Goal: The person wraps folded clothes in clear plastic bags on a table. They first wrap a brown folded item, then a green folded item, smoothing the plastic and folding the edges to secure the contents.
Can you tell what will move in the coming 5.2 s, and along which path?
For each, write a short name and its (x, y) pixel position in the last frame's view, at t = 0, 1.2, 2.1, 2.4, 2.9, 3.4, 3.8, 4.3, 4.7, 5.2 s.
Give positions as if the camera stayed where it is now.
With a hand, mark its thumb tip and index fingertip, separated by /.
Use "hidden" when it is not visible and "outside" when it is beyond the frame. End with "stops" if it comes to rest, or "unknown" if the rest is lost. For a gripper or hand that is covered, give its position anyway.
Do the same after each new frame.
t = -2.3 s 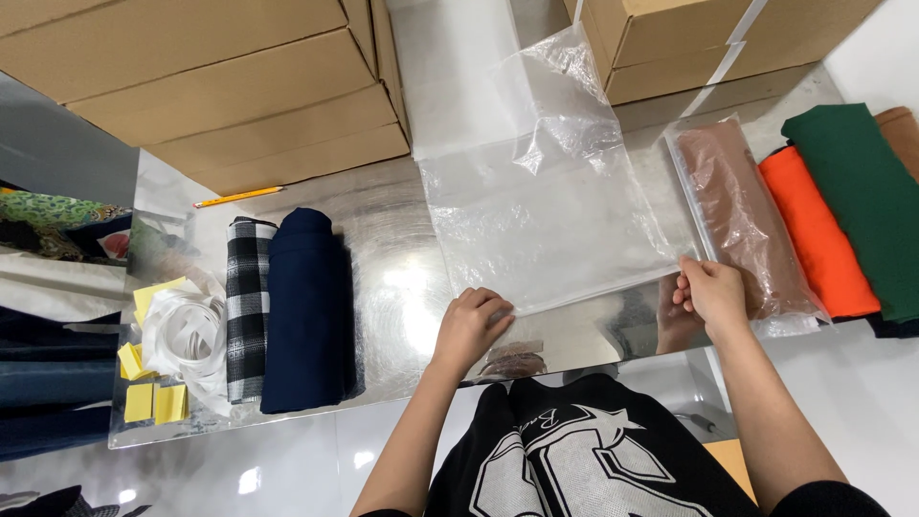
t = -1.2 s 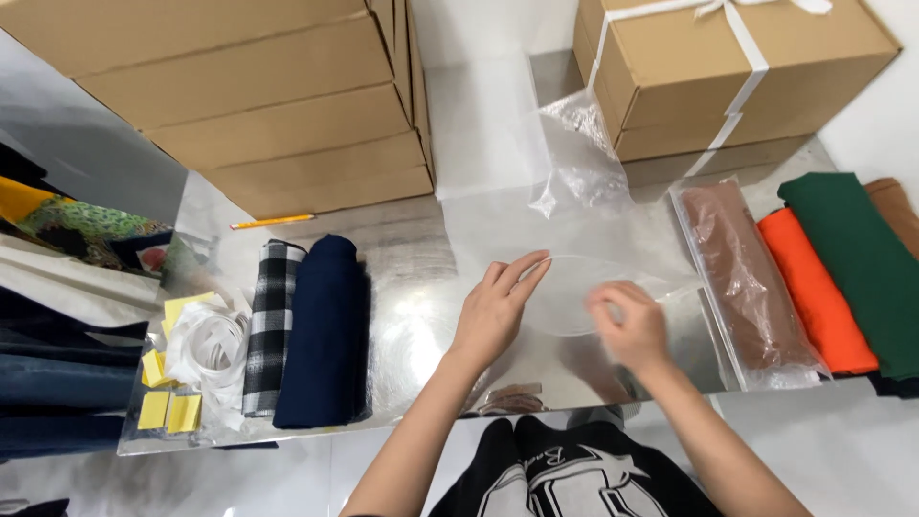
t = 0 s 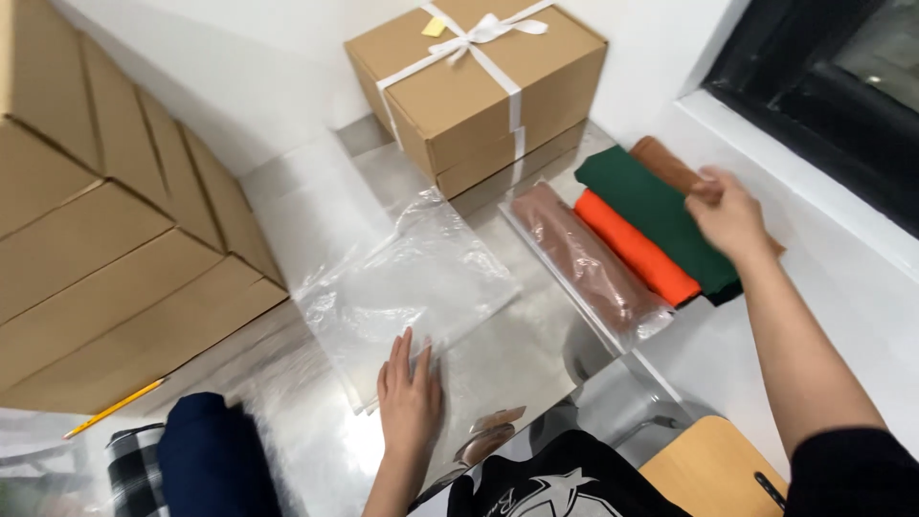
clear plastic bag: (406, 297) (391, 310) (391, 310) (391, 310) (391, 310) (399, 290) (397, 294) (399, 316) (391, 383) (414, 376)
rolled green garment: (658, 215) (523, 268) (463, 340) (467, 350) (477, 335) (527, 314) (518, 358) (465, 368) (433, 313) (421, 323)
left hand: (431, 374)/(427, 344) (476, 342)/(472, 311) (457, 342)/(444, 320) (461, 357)/(435, 335) (479, 381)/(453, 347) (414, 388)/(414, 369) (392, 371)/(401, 363) (373, 401)/(381, 353) (396, 478)/(418, 454) (350, 485)/(339, 458)
right hand: (692, 201)/(701, 170) (519, 258)/(522, 250) (453, 332)/(454, 326) (458, 318)/(444, 336) (463, 307)/(449, 310) (509, 293)/(516, 279) (502, 357)/(492, 325) (426, 345)/(432, 349) (421, 285)/(438, 297) (406, 321)/(431, 316)

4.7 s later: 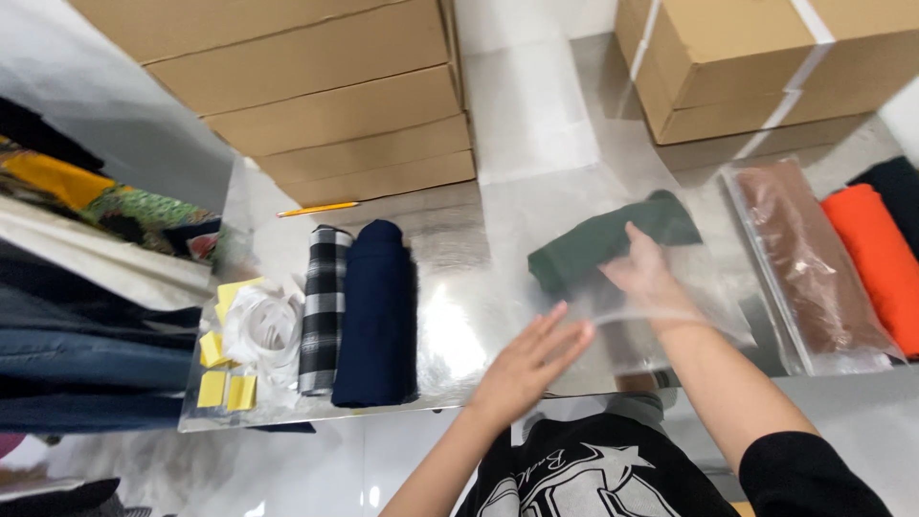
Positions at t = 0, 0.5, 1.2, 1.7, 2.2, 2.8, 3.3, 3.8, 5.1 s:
clear plastic bag: (603, 266) (596, 281) (598, 282) (590, 278) (583, 268) (577, 258) (597, 278) (601, 281) (605, 268)
rolled green garment: (612, 243) (594, 248) (586, 240) (582, 239) (574, 222) (562, 179) (584, 190) stops
left hand: (556, 352)/(597, 339) (500, 343)/(489, 320) (521, 335)/(490, 317) (520, 342)/(489, 317) (518, 335)/(500, 310) (525, 342)/(510, 319) (509, 328)/(508, 317) (509, 330)/(507, 326) (573, 227)/(560, 207)
right hand: (621, 209)/(620, 232) (586, 238)/(603, 247) (588, 286)/(596, 268) (559, 288)/(581, 239) (543, 258)/(559, 238) (560, 212)/(546, 196) (638, 296)/(649, 265) (659, 414)/(641, 381) (603, 240)/(598, 214)

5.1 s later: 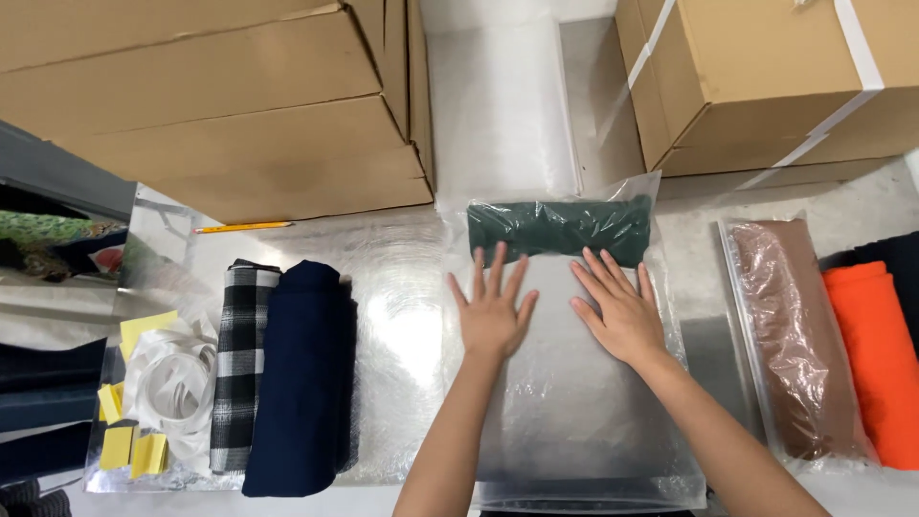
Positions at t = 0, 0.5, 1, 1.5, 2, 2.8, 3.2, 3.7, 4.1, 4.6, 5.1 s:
clear plastic bag: (572, 345) (565, 339) (563, 350) (564, 357) (560, 387) (565, 388) (567, 387) (575, 384) (576, 390) (536, 356) (542, 357)
left hand: (538, 292)/(526, 258) (520, 282)/(479, 237) (520, 365)/(494, 330) (460, 470)/(440, 433) (447, 450)/(460, 452) (477, 419)/(479, 419) (495, 411)/(498, 410) (474, 414)/(483, 417) (485, 399)/(487, 399) (419, 363)/(422, 367) (373, 370)/(416, 402)
right hand: (573, 301)/(570, 266) (603, 290)/(612, 260) (591, 360)/(600, 324) (514, 469)/(504, 438) (498, 490)/(487, 473) (488, 419)/(488, 423) (507, 426)/(512, 431) (486, 428)/(500, 439) (494, 409)/(498, 419) (541, 425)/(545, 425) (727, 430)/(705, 477)

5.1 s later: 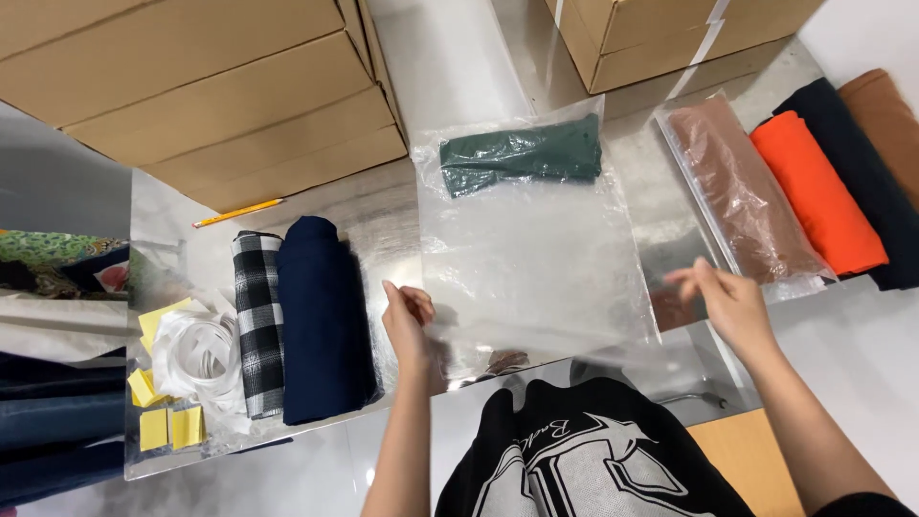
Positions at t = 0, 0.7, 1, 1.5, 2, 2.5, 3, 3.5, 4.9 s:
clear plastic bag: (528, 237) (529, 252) (536, 229) (529, 111) (535, 231) (541, 249) (546, 280) (547, 273) (549, 270)
rolled green garment: (520, 155) (520, 155) (522, 175) (524, 119) (524, 192) (538, 208) (540, 236) stops
left hand: (384, 282)/(428, 305) (424, 256)/(419, 256) (410, 229)/(412, 236) (372, 72)/(378, 88) (431, 299)/(435, 315) (433, 308)/(439, 316) (441, 348)/(433, 356) (487, 289)/(442, 264) (511, 275)/(494, 238)
right hand: (696, 259)/(689, 308) (631, 238)/(632, 237) (667, 203)/(662, 198) (691, 45)/(688, 52) (657, 255)/(650, 261) (662, 278)/(658, 283) (662, 305)/(674, 306) (571, 269)/(573, 241) (540, 273)/(543, 233)

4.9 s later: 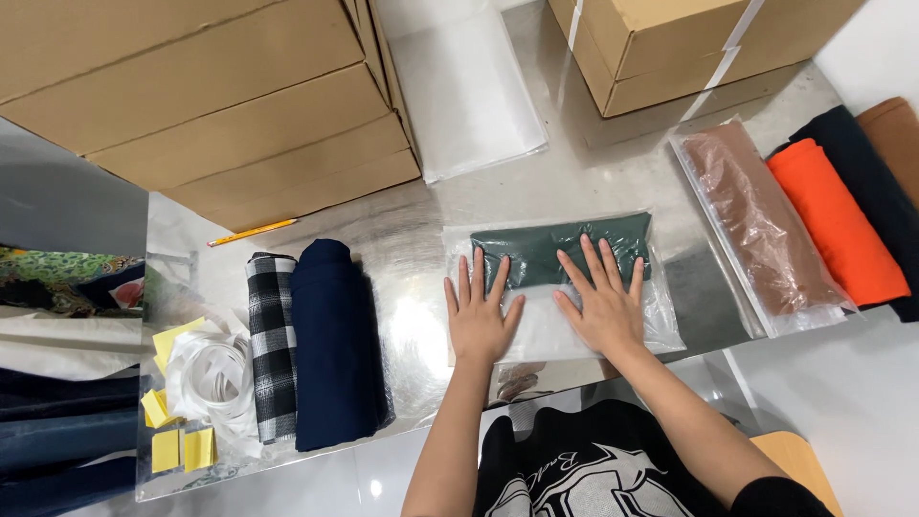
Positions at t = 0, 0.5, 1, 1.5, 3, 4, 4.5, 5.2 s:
clear plastic bag: (563, 292) (563, 287) (563, 284) (557, 289) (564, 288) (584, 264) (580, 282) (585, 298)
rolled green garment: (560, 253) (560, 253) (560, 253) (560, 253) (560, 253) (587, 250) (585, 266) (587, 291)
left hand: (525, 296)/(508, 258) (526, 299)/(528, 268) (527, 296)/(517, 260) (482, 292)/(455, 257) (460, 302)/(450, 302) (454, 263)/(451, 267) (468, 293)/(468, 303) (465, 307)/(465, 307)
right hand: (554, 294)/(557, 254) (525, 292)/(520, 257) (576, 277)/(590, 238) (631, 290)/(662, 256) (656, 300)/(666, 297) (705, 271)/(690, 264) (694, 303)/(687, 308) (702, 326)/(698, 324)

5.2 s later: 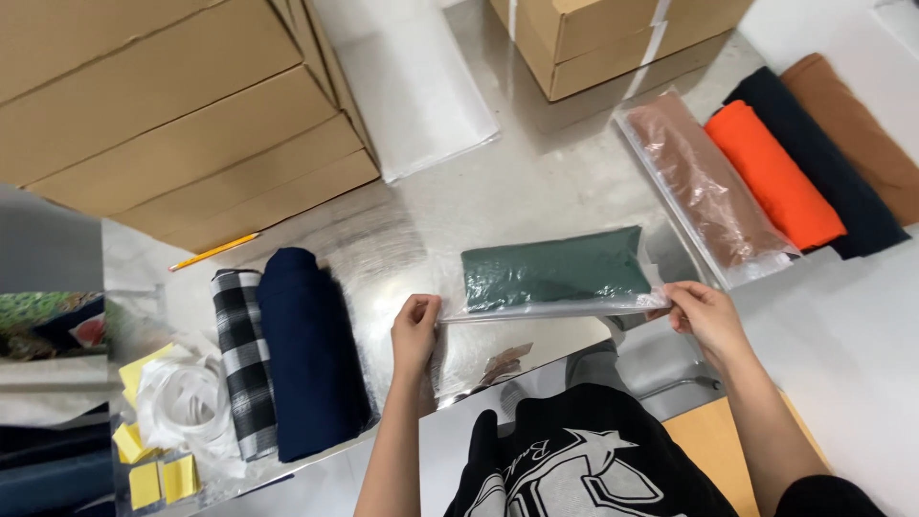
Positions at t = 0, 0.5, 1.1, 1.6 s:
clear plastic bag: (551, 276) (555, 289) (552, 294) (554, 297)
rolled green garment: (554, 270) (559, 286) (559, 294) (560, 296)
right hand: (663, 288)/(660, 288) (669, 316)/(663, 314) (663, 321)/(666, 316) (572, 250)/(587, 252)

